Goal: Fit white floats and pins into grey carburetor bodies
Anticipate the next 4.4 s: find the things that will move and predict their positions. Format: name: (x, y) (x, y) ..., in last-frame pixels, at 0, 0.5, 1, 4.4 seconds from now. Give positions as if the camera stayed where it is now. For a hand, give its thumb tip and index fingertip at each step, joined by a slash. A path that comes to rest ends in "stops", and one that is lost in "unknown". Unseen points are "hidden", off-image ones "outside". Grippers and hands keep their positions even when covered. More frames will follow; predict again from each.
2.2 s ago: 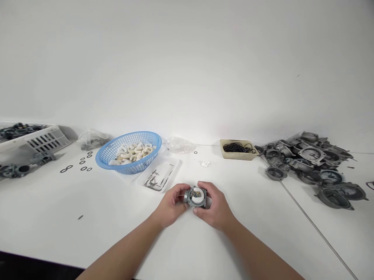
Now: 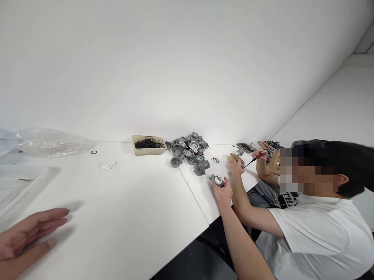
right hand: (219, 177)/(218, 175) (218, 176)/(217, 174) (183, 205)/(204, 188) (63, 226)/(73, 208)

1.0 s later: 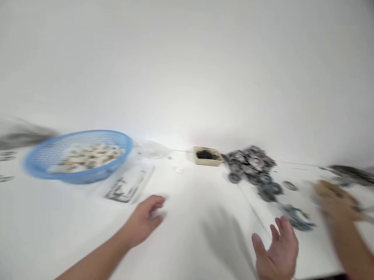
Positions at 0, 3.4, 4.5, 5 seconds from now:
grey carburetor body: hidden outside (177, 207) (173, 212)
left hand: (162, 214)/(163, 202) (4, 211)/outside (167, 213)/(176, 202) (161, 207)/(169, 198)
right hand: (255, 228)/(285, 217) (165, 206)/(166, 195) (180, 222)/(177, 196) (172, 224)/(173, 200)

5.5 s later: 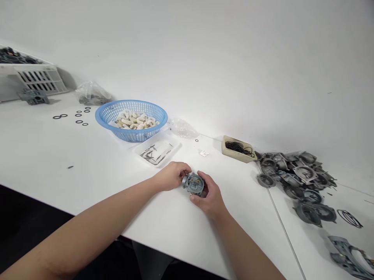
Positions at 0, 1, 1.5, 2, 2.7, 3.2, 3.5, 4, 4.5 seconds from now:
left hand: (179, 180)/(191, 176) (173, 169)/(178, 164) (144, 113)/(141, 113) (160, 120)/(158, 118) (197, 180)/(195, 178) (196, 188)/(200, 177) (191, 186)/(195, 170) (188, 188)/(195, 175) (188, 189)/(198, 177)
right hand: (190, 195)/(197, 172) (192, 190)/(197, 172) (191, 189)/(196, 173) (193, 191)/(197, 173) (190, 192)/(198, 170) (192, 191)/(198, 172) (194, 190)/(202, 172) (196, 190)/(204, 173) (198, 190)/(206, 168)

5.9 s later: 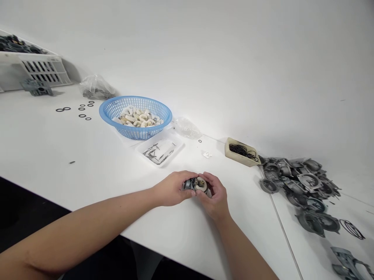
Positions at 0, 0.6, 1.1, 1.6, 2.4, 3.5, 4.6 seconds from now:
left hand: (195, 192)/(204, 179) (182, 169)/(181, 157) (154, 153)/(161, 151) (154, 157)/(162, 158) (155, 157)/(161, 157) stops

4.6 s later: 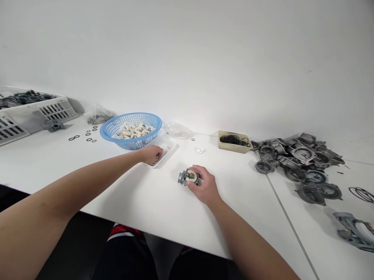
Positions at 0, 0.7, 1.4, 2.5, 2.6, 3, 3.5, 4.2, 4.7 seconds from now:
small metal pin: hidden hidden (166, 156) (182, 179) (181, 180) (182, 181) (183, 180) stops
left hand: (153, 159)/(158, 158) (155, 160)/(158, 159) (163, 156)/(166, 157) (178, 178)/(183, 179) (177, 178)/(182, 179) (176, 180)/(182, 182) (179, 180)/(182, 183) (178, 180)/(182, 183) (180, 181)/(185, 183)

